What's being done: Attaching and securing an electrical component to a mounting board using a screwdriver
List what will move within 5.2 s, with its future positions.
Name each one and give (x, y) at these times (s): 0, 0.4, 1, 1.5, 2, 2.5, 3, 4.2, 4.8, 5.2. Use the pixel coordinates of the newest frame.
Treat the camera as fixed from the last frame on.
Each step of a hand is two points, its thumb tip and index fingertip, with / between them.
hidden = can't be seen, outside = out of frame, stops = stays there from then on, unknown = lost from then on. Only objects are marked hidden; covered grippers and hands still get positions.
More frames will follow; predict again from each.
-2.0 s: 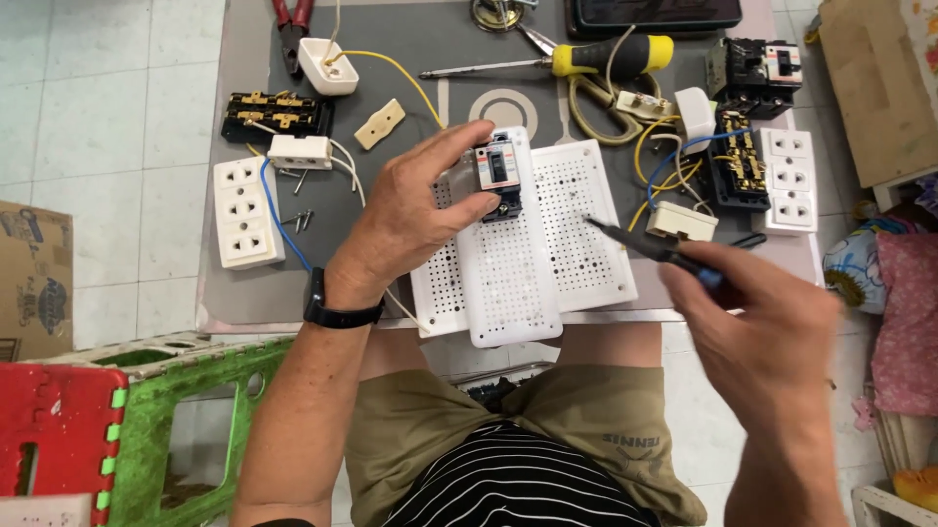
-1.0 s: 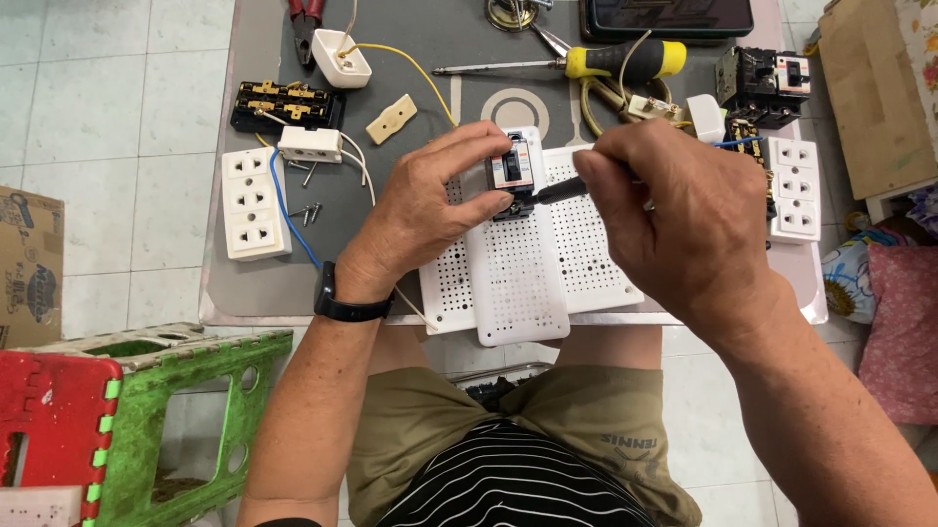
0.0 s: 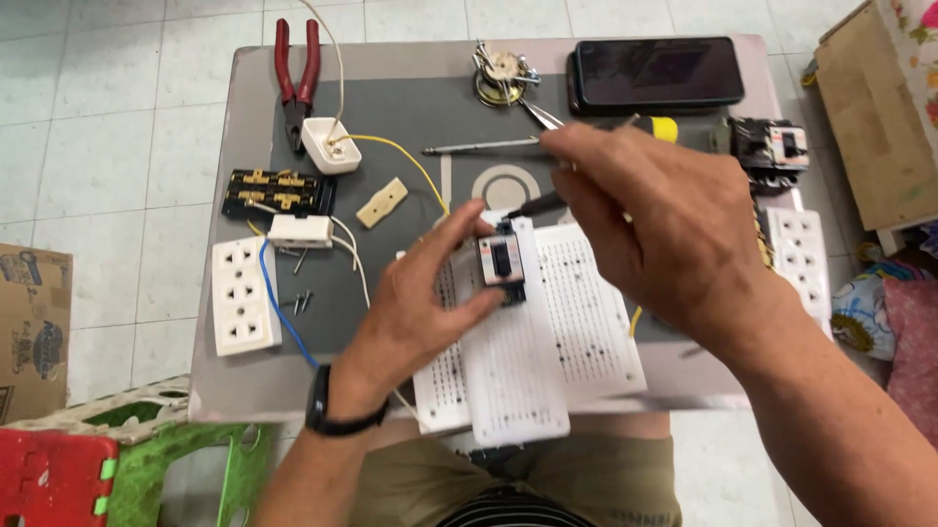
black screwdriver with blue cap: (544, 203) (515, 188) (515, 173) (495, 194) (496, 211) (510, 214) (535, 211) (582, 318) (559, 322) hidden
small black and white circuit breaker: (501, 263) (497, 256) (496, 254) (497, 256) (505, 274) (508, 277) (508, 283) (511, 291) (510, 292) (498, 299)
left hand: (501, 300)/(478, 199) (496, 292)/(471, 205) (496, 287)/(474, 202) (500, 289)/(476, 203) (508, 306)/(487, 214) (500, 310)/(492, 213) (504, 313)/(491, 219) (505, 317)/(515, 270) (502, 317)/(516, 273) (508, 319)/(520, 280)
right hand: (563, 172)/(550, 146) (539, 175)/(526, 145) (513, 175)/(515, 156) (494, 181)/(528, 166) (486, 175)/(524, 155) (520, 182)/(553, 181) (536, 211)/(579, 212) (566, 327)/(586, 318) (530, 328)/(598, 314) (528, 306)/(567, 306)

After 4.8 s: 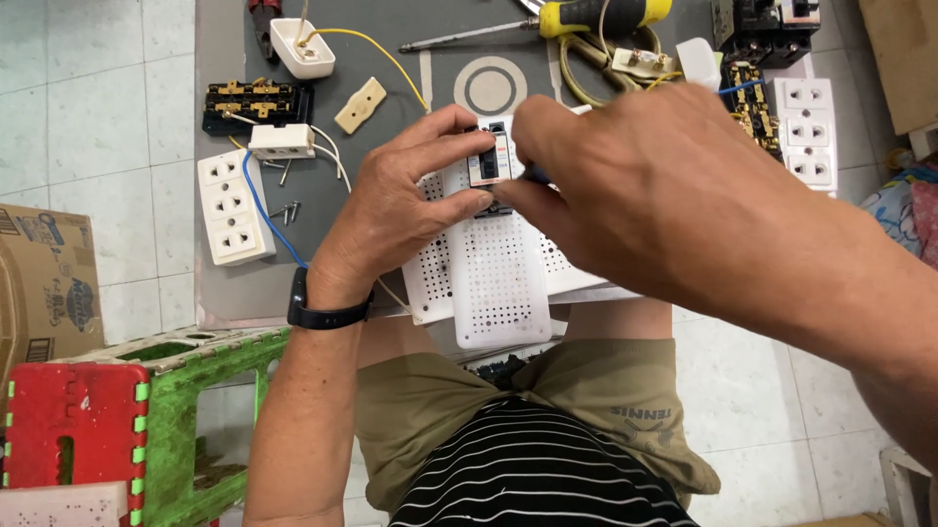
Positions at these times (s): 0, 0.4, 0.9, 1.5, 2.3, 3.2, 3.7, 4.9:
black screwdriver with blue cap: (533, 174) hidden hidden hidden (495, 175) (505, 155) (508, 141) (533, 162)
small black and white circuit breaker: (490, 165) (477, 171) (482, 176) (487, 184) (493, 194) (490, 191) (493, 191) (492, 170)
left hand: (484, 194)/(495, 145) (489, 192)/(498, 149) (492, 194)/(499, 165) (485, 188)/(495, 172) (492, 226)/(510, 151) (481, 222)/(499, 143) (487, 220)/(498, 153) (490, 227)/(453, 105)
right hand: (505, 185)/(572, 160) (499, 157)/(539, 152) (494, 168)/(534, 169) (560, 181)/(503, 165) (519, 180)/(479, 146) (519, 171)/(492, 155) (509, 155)/(541, 158) (529, 165)/(563, 119)

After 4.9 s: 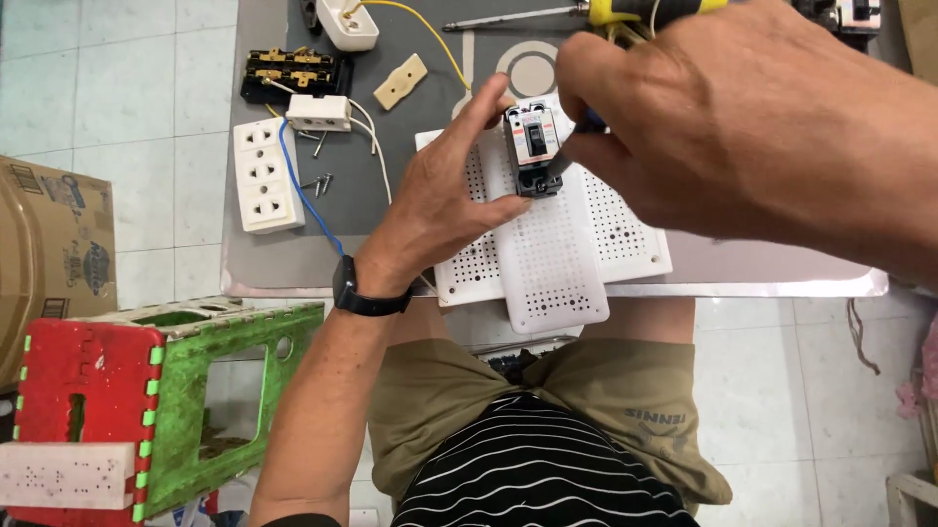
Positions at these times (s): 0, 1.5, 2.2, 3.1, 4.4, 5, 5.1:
black screwdriver with blue cap: (579, 139) hidden outside (474, 118) (564, 77) hidden hidden
small black and white circuit breaker: (533, 146) (542, 151) (526, 147) (526, 147) (517, 167) (512, 177) (512, 173)
narrow white perforated board: (544, 214) (557, 219) (533, 217) (533, 217) (520, 223) (523, 231) (512, 232)
left hand: (524, 206)/(501, 76) (552, 203)/(510, 79) (467, 76)/(469, 61) (514, 101)/(510, 72) (537, 201)/(498, 90) stops

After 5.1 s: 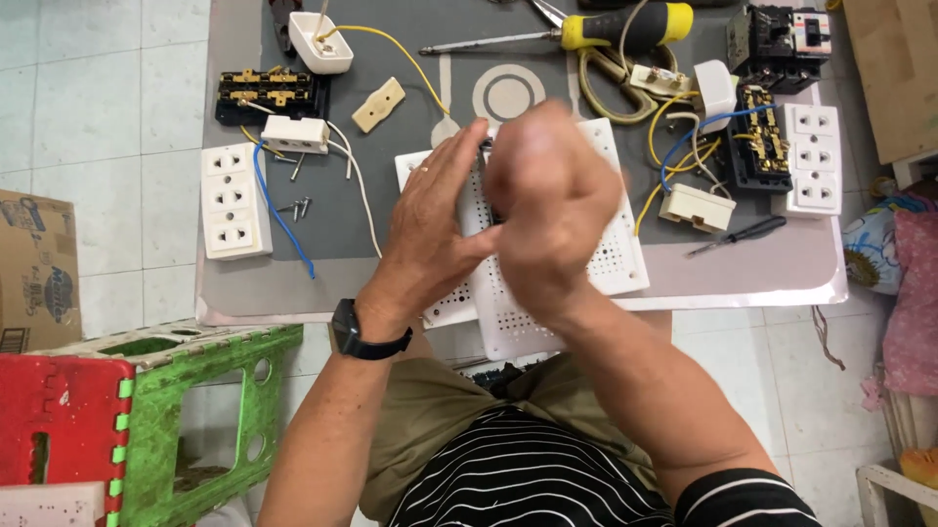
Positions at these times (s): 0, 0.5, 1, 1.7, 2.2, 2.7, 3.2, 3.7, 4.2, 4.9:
black screwdriver with blue cap: hidden hidden hidden hidden hidden hidden (506, 158) (522, 178) (540, 201) (528, 133)
small black and white circuit breaker: (496, 201) (497, 184) (499, 197) (502, 217) hidden hidden hidden (481, 163) (486, 179) (493, 200)
narrow white perforated board: (497, 258) (508, 254) (511, 256) (509, 257) (519, 279) (524, 266) (516, 272) (499, 266) (507, 264) (506, 249)
left hand: (516, 229)/(481, 126) (520, 233)/(474, 125) (517, 241)/(485, 131) (521, 232)/(464, 125) (496, 215)/(504, 180) (503, 209)/(500, 167) (523, 222)/(495, 166) (498, 209)/(473, 119) (510, 232)/(494, 147) (510, 220)/(486, 138)
right hand: (528, 120)/(505, 183) (541, 110)/(554, 169) (480, 185)/(454, 219) (470, 135)/(450, 174) (476, 206)/(428, 251) (474, 183)/(406, 208) (477, 150)/(460, 89) (523, 112)/(493, 81) (498, 224)/(397, 160) (471, 117)/(425, 102)

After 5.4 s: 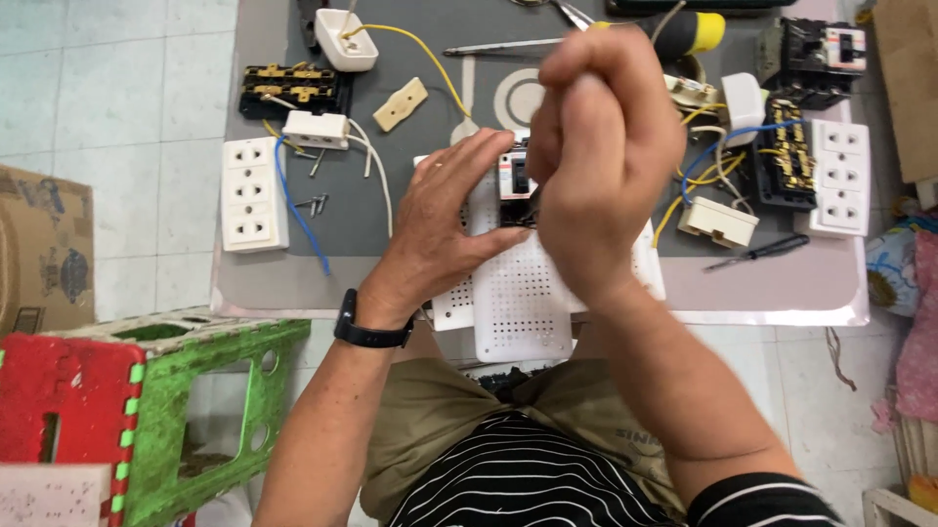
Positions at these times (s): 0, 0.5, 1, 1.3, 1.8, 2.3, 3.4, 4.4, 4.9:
black screwdriver with blue cap: (527, 192) (509, 240) hidden hidden hidden hidden hidden (524, 226) hidden
small black and white circuit breaker: (516, 181) (513, 183) (511, 184) (509, 184) (508, 188) hidden (504, 200) (499, 200) (494, 213)
narrow white perforated board: (517, 253) (521, 275) (511, 257) (511, 253) (517, 255) (522, 250) (512, 256) (520, 268) (524, 268)
left hand: (529, 233)/(511, 137) (529, 232)/(513, 178) (532, 258)/(508, 140) (529, 237)/(510, 140) (530, 236)/(504, 138) (528, 233)/(495, 146) (527, 236)/(502, 140) (505, 252)/(483, 154) (511, 255)/(492, 154)
right hand: (561, 87)/(529, 84) (472, 194)/(452, 243) (522, 168)/(521, 229) (548, 108)/(512, 162) (535, 123)/(509, 168) (496, 165)/(468, 203) (508, 157)/(519, 154) (523, 232)/(563, 207) (526, 210)/(552, 217)

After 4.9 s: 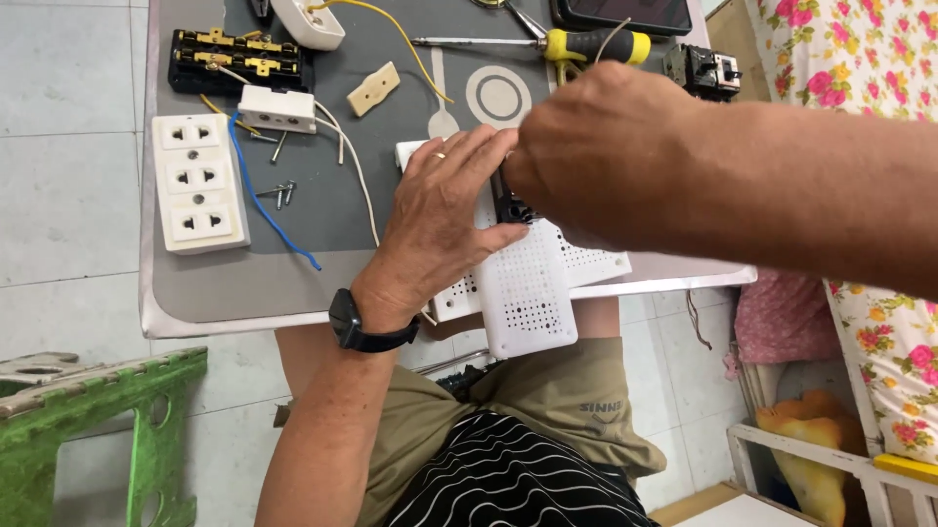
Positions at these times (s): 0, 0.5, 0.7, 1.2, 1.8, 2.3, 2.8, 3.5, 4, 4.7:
right hand: (570, 180)/(592, 187) (549, 171)/(587, 178) (577, 193)/(578, 192) (563, 199)/(581, 199) (570, 192)/(596, 197) (543, 181)/(596, 185) (564, 192)/(580, 208) (567, 190)/(592, 179) (571, 186)/(579, 188) (561, 193)/(595, 192)

